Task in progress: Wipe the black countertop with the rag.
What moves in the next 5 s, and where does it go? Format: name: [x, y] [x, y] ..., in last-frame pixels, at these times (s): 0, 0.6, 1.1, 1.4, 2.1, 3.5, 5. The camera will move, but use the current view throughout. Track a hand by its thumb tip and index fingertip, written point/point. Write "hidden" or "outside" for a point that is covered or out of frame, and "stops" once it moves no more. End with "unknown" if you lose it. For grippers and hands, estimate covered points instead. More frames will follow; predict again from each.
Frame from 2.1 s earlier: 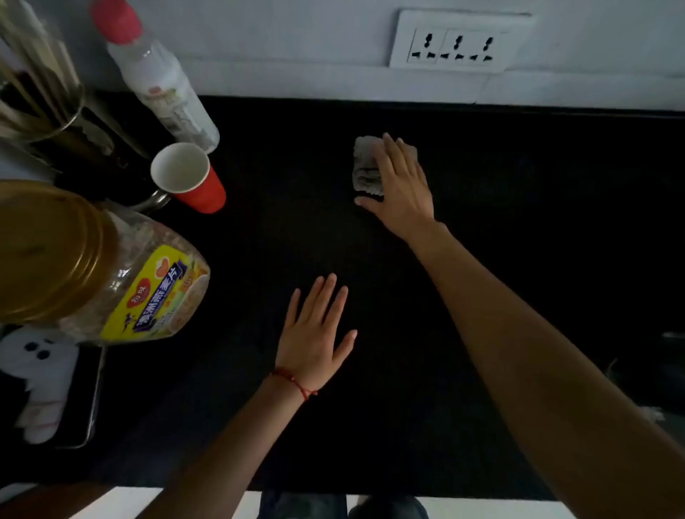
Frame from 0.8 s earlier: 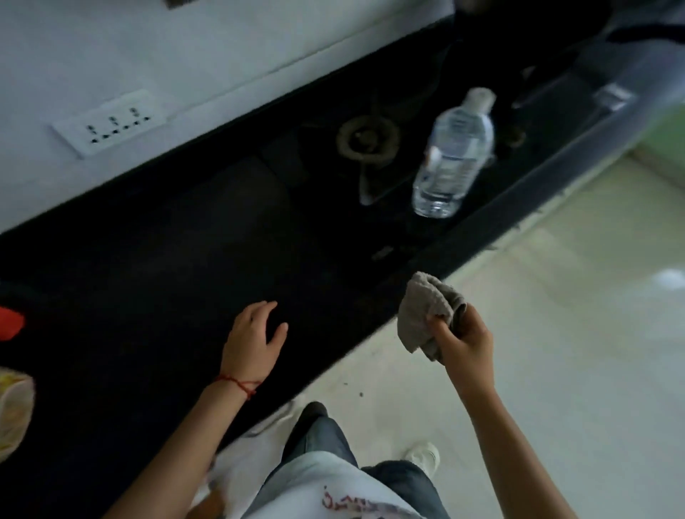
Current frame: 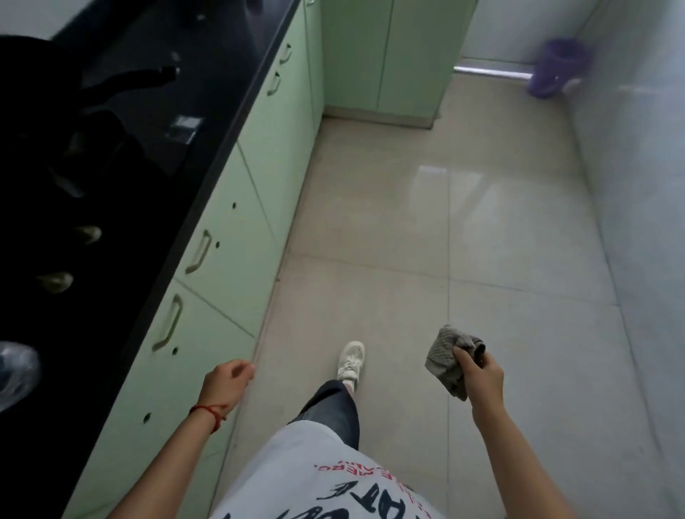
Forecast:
gray rag: [452, 360] [503, 232] [486, 104] [454, 58] outside [193, 6] [193, 47]
left hand: [253, 371]/[256, 380] [392, 159]/[389, 168] [373, 119]/[380, 117] [357, 82]/[363, 78] [332, 26]/[335, 33] [234, 41]/[215, 53] [212, 71]/[196, 89]
right hand: [454, 347]/[457, 343] [503, 223]/[506, 227] [485, 99]/[487, 99] [453, 55]/[454, 55] outside [206, 12]/[187, 6] [203, 42]/[190, 47]

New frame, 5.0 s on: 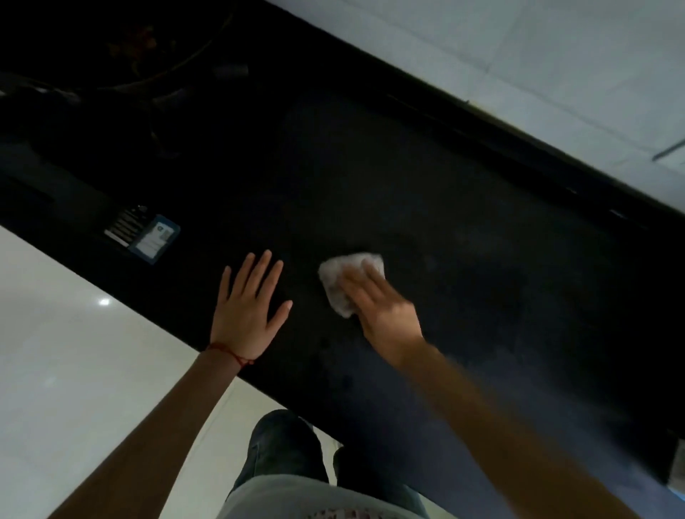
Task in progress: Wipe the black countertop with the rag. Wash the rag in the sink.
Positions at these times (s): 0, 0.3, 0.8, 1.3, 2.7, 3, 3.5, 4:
gray rag: [348, 280] [357, 227] [303, 257] [386, 207] [419, 333] [494, 379] outside outside
left hand: [289, 300]/[276, 266] [288, 301]/[275, 266] [254, 300]/[239, 272] [255, 292]/[238, 271] [314, 340]/[305, 314] [314, 354]/[314, 320] outside outside
right hand: [363, 300]/[345, 275] [361, 256]/[349, 228] [327, 274]/[302, 258] [389, 236]/[379, 207] [416, 363]/[413, 330] [490, 410]/[498, 371] outside outside

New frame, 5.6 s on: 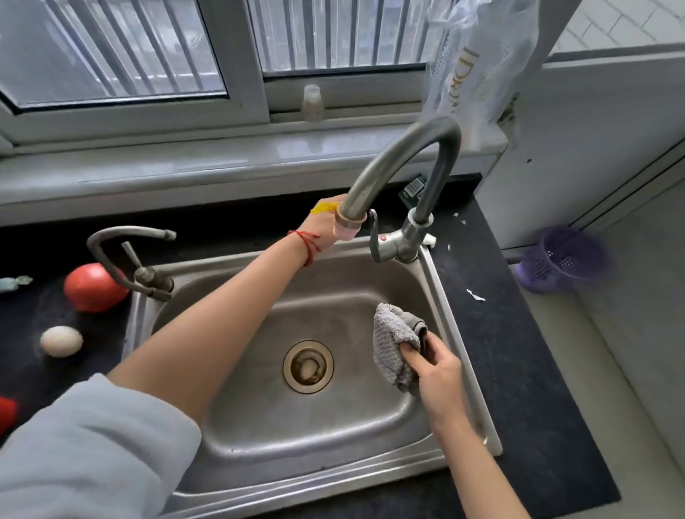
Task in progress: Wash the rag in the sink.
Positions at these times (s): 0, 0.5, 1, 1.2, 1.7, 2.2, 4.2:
gray rag: [397, 342] [391, 344] [390, 334] [381, 327] [329, 315] [313, 323] [321, 332]
metal lever handle of the large faucet: [374, 234] [376, 246] [369, 243] [369, 244] stops
left hand: [360, 218]/[361, 213] [350, 242]/[344, 240] [368, 233]/[371, 224] [354, 234]/[361, 219] [315, 300]/[328, 306] [313, 322]/[306, 319] [289, 305]/[310, 329]
right hand: [399, 342]/[397, 329] [392, 341]/[392, 324] [390, 331]/[391, 314] [382, 324]/[382, 307] [342, 303]/[328, 296] [321, 317]/[329, 302] [338, 292]/[325, 306]

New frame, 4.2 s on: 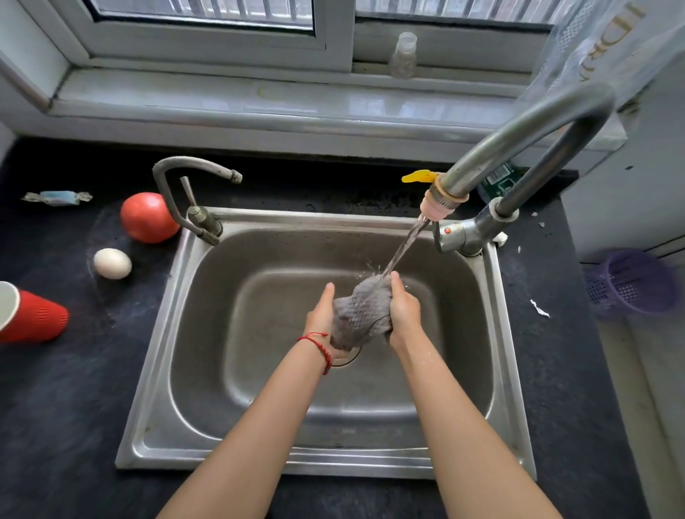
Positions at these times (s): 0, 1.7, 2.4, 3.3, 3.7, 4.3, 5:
gray rag: [362, 311] [357, 314] [371, 296] [365, 307] [354, 318] [367, 327] [375, 321]
right hand: [387, 274]/[372, 286] [364, 266]/[365, 288] [395, 258]/[378, 275] [371, 301]/[370, 295] [355, 272]/[352, 312] [383, 268]/[384, 287] [373, 299]/[363, 288]

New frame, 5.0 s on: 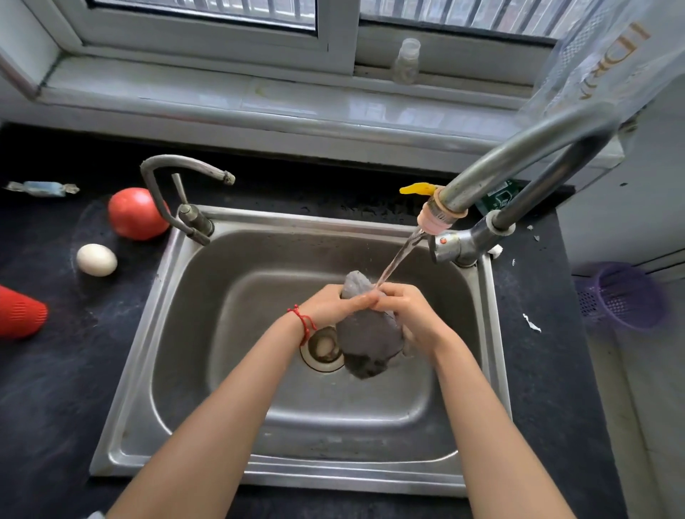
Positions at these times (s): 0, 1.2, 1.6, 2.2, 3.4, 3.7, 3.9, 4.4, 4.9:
gray rag: [366, 330] [346, 321] [366, 319] [360, 304] [372, 333] [352, 336] [346, 328] [347, 319] [351, 304]
left hand: [378, 290]/[378, 298] [359, 311]/[356, 323] [361, 282]/[370, 287] [365, 292]/[365, 297] [376, 301]/[386, 309] [349, 304]/[361, 312] [346, 298]/[356, 306] [356, 295]/[362, 304] [333, 272]/[349, 273]
right hand: [365, 307]/[356, 296] [364, 278]/[361, 298] [395, 271]/[387, 293] [372, 296]/[376, 286] [392, 274]/[393, 284] [404, 238]/[407, 225] [408, 236]/[409, 227] [367, 266]/[363, 259] [374, 295]/[375, 291]

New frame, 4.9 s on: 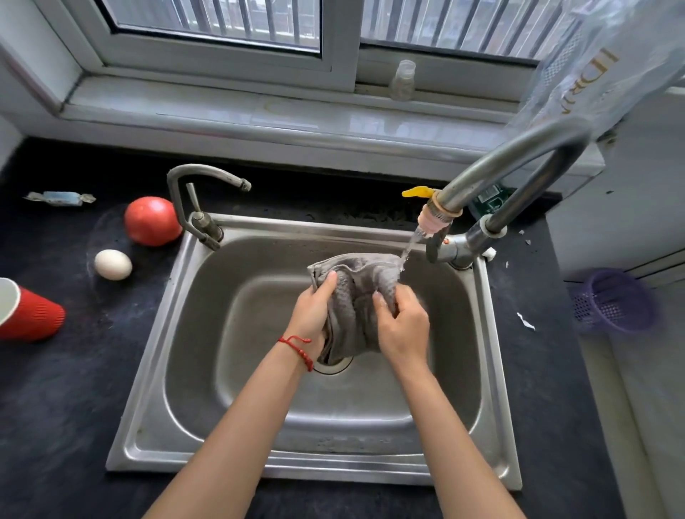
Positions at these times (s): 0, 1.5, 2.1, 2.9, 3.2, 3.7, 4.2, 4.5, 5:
gray rag: [355, 303] [372, 298] [383, 303] [366, 307] [364, 330] [373, 319] [366, 338] [374, 344] [358, 363]
left hand: [338, 273]/[353, 275] [357, 302]/[375, 292] [395, 330]/[387, 326] [386, 296]/[389, 308] [391, 325]/[389, 358] [368, 336]/[357, 336] [349, 334]/[351, 323] [359, 350]/[369, 327] [376, 335]/[379, 379]
right hand: [377, 294]/[378, 290] [398, 268]/[391, 259] [369, 265]/[380, 273] [376, 313]/[398, 264] [387, 284]/[387, 281] [392, 319]/[395, 313] [376, 362]/[380, 361] [375, 367]/[377, 361] [369, 332]/[378, 321]

